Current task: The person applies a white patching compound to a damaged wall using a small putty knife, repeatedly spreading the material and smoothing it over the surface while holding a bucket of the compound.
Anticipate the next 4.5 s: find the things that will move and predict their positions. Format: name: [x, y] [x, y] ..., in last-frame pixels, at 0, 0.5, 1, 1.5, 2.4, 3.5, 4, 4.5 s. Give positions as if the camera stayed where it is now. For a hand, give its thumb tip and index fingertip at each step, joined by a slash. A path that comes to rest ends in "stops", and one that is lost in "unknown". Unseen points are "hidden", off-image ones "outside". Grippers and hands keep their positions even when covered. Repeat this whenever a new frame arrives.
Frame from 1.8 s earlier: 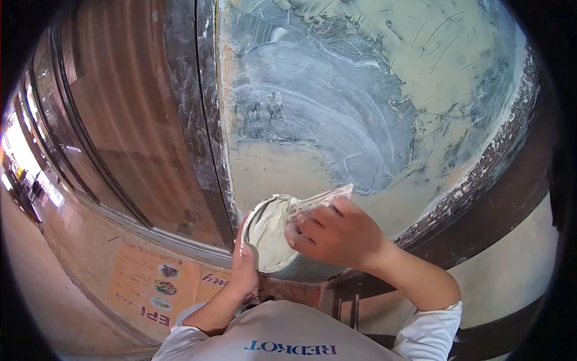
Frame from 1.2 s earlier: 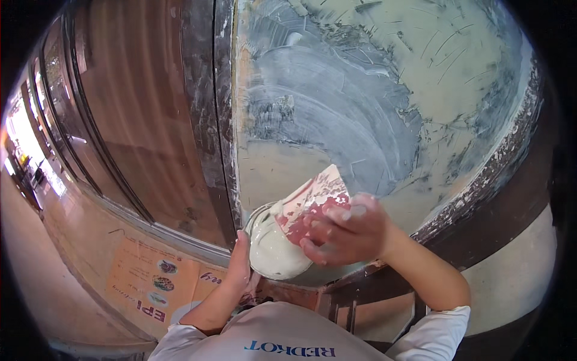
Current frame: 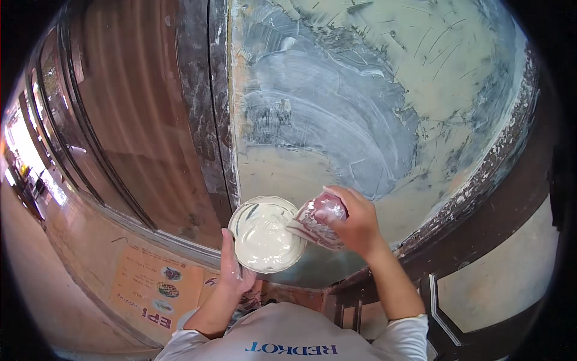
red flat putty scraper: [318, 221] [351, 224] [359, 223] [350, 205] [381, 200] [357, 219] [376, 216] [356, 205]
right hand: [321, 215]/[327, 190] [358, 221]/[361, 218] [366, 226]/[372, 218] [360, 211]/[363, 210] [380, 206]/[382, 206] [365, 224]/[369, 220] [373, 233]/[378, 225] [346, 217]/[343, 209]

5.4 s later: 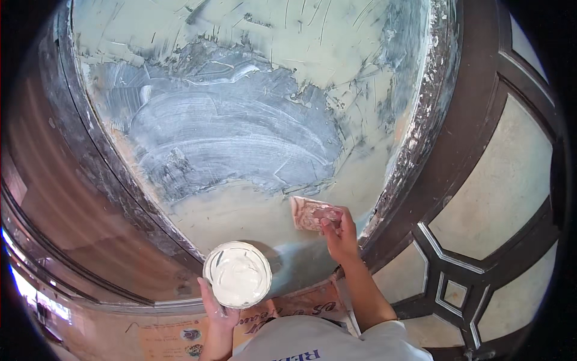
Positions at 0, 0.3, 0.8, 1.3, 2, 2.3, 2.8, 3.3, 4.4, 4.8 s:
round tub of white compound: [237, 275] [237, 275] [246, 272] [255, 270] [283, 265] [297, 263] [309, 264] [295, 276] [263, 282] [244, 286]
red flat putty scraper: [315, 215] [312, 209] [292, 220] [333, 211] [342, 203] [354, 191] [336, 202] [329, 207] [323, 209] [367, 200]
left hand: [200, 278]/[221, 262] [206, 284]/[220, 264] [207, 277]/[227, 261] [216, 276]/[237, 258] [244, 272]/[263, 255] [259, 273]/[277, 256] [281, 278]/[289, 257] [260, 290]/[276, 271] [221, 283]/[245, 269] [211, 289]/[225, 272]
right hand: [323, 219]/[327, 211] [320, 210]/[323, 204] [306, 219]/[309, 214] [345, 213]/[347, 206] [353, 208]/[354, 201] [365, 197]/[367, 188] [352, 201]/[352, 189] [341, 209]/[343, 200] [337, 211]/[340, 206] [375, 208]/[380, 200]

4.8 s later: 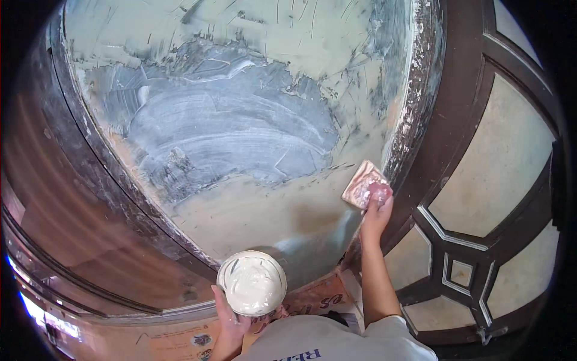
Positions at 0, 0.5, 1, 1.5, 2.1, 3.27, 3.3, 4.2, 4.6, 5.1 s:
round tub of white compound: [252, 283] [246, 279] [254, 264] [270, 255] [289, 249] [298, 267] [298, 267] [278, 268] [269, 264] [257, 266]
red flat putty scraper: [365, 187] [294, 225] [297, 242] [316, 239] [342, 223] [322, 190] [328, 188] [326, 192] [316, 205] [307, 214]
left hand: [219, 289]/[231, 270] [208, 282]/[229, 266] [211, 267]/[237, 251] [227, 266]/[251, 246] [250, 264]/[268, 243] [263, 282]/[279, 260] [262, 283]/[277, 260] [238, 275]/[257, 257] [229, 269]/[250, 252] [217, 267]/[239, 253]
right hand: [374, 194]/[379, 186] [306, 241]/[302, 227] [310, 248]/[308, 238] [331, 224]/[328, 204] [353, 220]/[351, 205] [331, 199]/[332, 191] [336, 195]/[338, 188] [339, 191]/[340, 189] [331, 198]/[333, 197] [320, 210]/[322, 206]

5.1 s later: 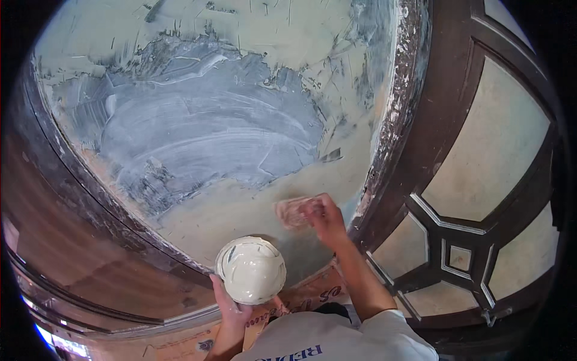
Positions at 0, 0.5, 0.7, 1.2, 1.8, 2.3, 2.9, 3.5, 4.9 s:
round tub of white compound: [251, 270] [248, 273] [256, 268] [277, 260] [289, 257] [311, 243] [305, 241] [278, 259] [254, 271]
red flat putty scraper: [297, 212] [335, 182] [335, 171] [363, 158] [341, 165] [363, 163] [357, 204] [340, 223] [277, 240]
left hand: [210, 276]/[231, 258] [209, 281]/[229, 263] [215, 274]/[238, 257] [235, 268]/[257, 251] [251, 270]/[268, 251] [276, 258]/[288, 238] [266, 262]/[279, 236] [244, 284]/[250, 260] [227, 286]/[228, 264]
right hand: [310, 207]/[312, 202] [351, 182]/[351, 176] [347, 170]/[348, 169] [377, 164]/[375, 159] [355, 164]/[352, 157] [377, 162]/[373, 156] [370, 194]/[363, 186] [354, 217]/[347, 202] [282, 267]/[264, 268]

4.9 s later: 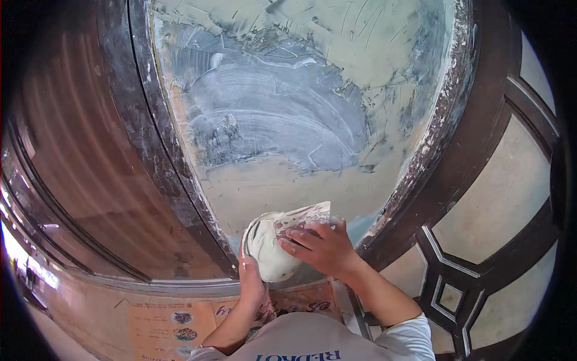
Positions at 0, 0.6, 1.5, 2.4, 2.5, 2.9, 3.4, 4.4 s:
round tub of white compound: [270, 247] [291, 257] [311, 248] [318, 255] [319, 254] [324, 254] [312, 256] [298, 259]
red flat putty scraper: [304, 222] [307, 231] [366, 205] [381, 191] [378, 192] [377, 183] [382, 182] [374, 200]
left hand: [242, 253]/[248, 235] [259, 249]/[278, 240] [273, 243]/[295, 234] [281, 257]/[300, 246] [283, 256]/[302, 245] [289, 253]/[306, 242] [274, 255]/[292, 243] [258, 252]/[281, 244]
right hand: [300, 248]/[284, 243] [311, 259]/[298, 253] [376, 206]/[376, 200] [389, 193]/[391, 192] [384, 196]/[389, 193] [377, 187]/[384, 183] [385, 187]/[389, 184] [381, 204]/[386, 202]

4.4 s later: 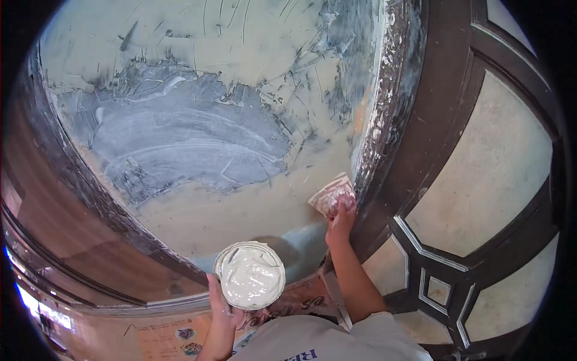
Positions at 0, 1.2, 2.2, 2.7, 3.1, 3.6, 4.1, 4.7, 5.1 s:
round tub of white compound: [250, 275] [231, 290] [239, 289] [253, 284] [269, 290] [280, 293] [276, 290] [261, 281] [257, 278]
red flat putty scraper: [333, 197] [331, 195] [305, 212] [306, 202] [319, 223] [324, 230] [320, 223] [320, 235] [323, 264]
left hand: [207, 274]/[232, 261] [192, 284]/[218, 274] [200, 278]/[227, 271] [213, 277]/[240, 269] [227, 286]/[254, 275] [240, 298]/[263, 282] [237, 302]/[257, 281] [220, 302]/[238, 274] [219, 305]/[233, 276]
right hand: [341, 200]/[348, 195] [336, 197]/[341, 193] [312, 214]/[317, 210] [316, 203]/[324, 199] [323, 222]/[327, 221] [329, 227]/[331, 226] [330, 226]/[331, 218] [333, 238]/[333, 230] [335, 256]/[328, 240]

